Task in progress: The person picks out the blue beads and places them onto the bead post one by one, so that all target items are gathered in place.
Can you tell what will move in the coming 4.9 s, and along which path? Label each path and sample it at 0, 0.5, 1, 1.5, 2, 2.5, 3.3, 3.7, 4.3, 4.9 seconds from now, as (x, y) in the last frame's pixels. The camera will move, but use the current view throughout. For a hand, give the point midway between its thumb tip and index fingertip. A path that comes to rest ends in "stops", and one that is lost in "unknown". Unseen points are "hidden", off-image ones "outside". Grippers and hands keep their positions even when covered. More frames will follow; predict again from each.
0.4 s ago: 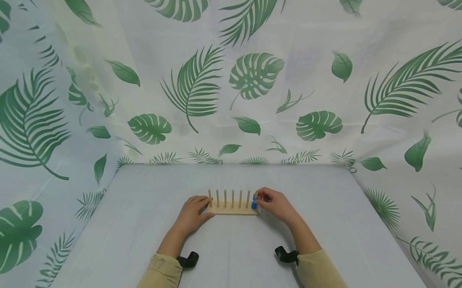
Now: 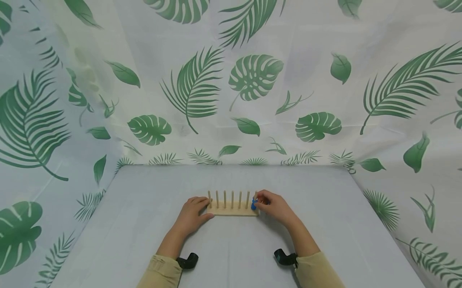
blue bead: (278, 207) (278, 207) (278, 207) (278, 207) (278, 207) (278, 206) (279, 203) (279, 203) (279, 201) (277, 192)
right hand: (262, 202) (262, 201) (268, 197) (281, 194) (286, 201) (285, 204) (285, 204) (285, 204) (287, 201) (283, 193)

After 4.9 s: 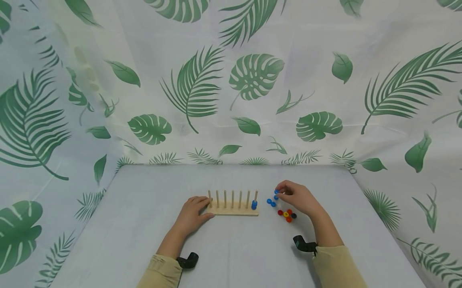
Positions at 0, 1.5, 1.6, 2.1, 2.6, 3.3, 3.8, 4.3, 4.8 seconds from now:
blue bead: (277, 192) (257, 190) (257, 191) (256, 195) (255, 199) stops
right hand: (283, 193) (264, 192) (263, 192) (263, 197) (263, 200) (262, 201) (273, 194) (284, 190) (284, 194)

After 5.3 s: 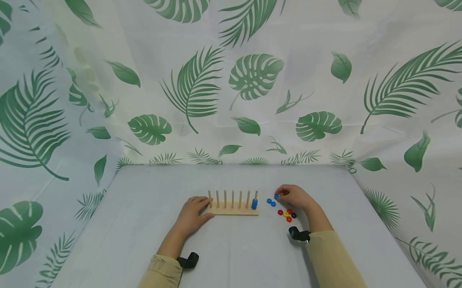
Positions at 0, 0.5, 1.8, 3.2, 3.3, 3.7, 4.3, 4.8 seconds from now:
blue bead: (276, 196) (277, 196) (272, 185) (257, 192) (256, 193) (255, 197) stops
right hand: (284, 197) (283, 198) (277, 187) (263, 194) stops

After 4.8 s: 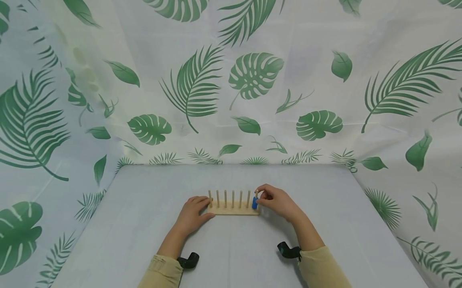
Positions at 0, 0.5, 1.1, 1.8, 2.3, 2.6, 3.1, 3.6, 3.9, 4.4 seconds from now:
blue bead: (274, 203) (274, 203) (274, 202) (274, 201) (275, 200) (276, 196) (274, 191) (266, 188) (261, 188) (257, 189)
right hand: (264, 196) (279, 192) (279, 202) (281, 201) (281, 201) (282, 197) (280, 192) (272, 189) (267, 189) (263, 190)

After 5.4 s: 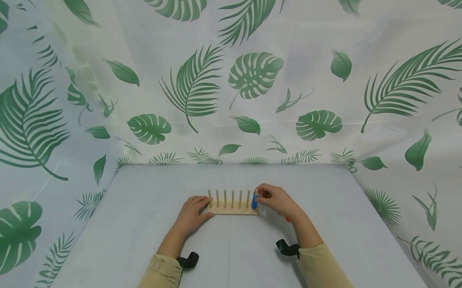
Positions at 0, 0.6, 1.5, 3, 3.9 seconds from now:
blue bead: hidden hidden (269, 200) (269, 192) (258, 189)
right hand: (262, 197) (265, 193) (277, 198) (276, 193) (265, 190)

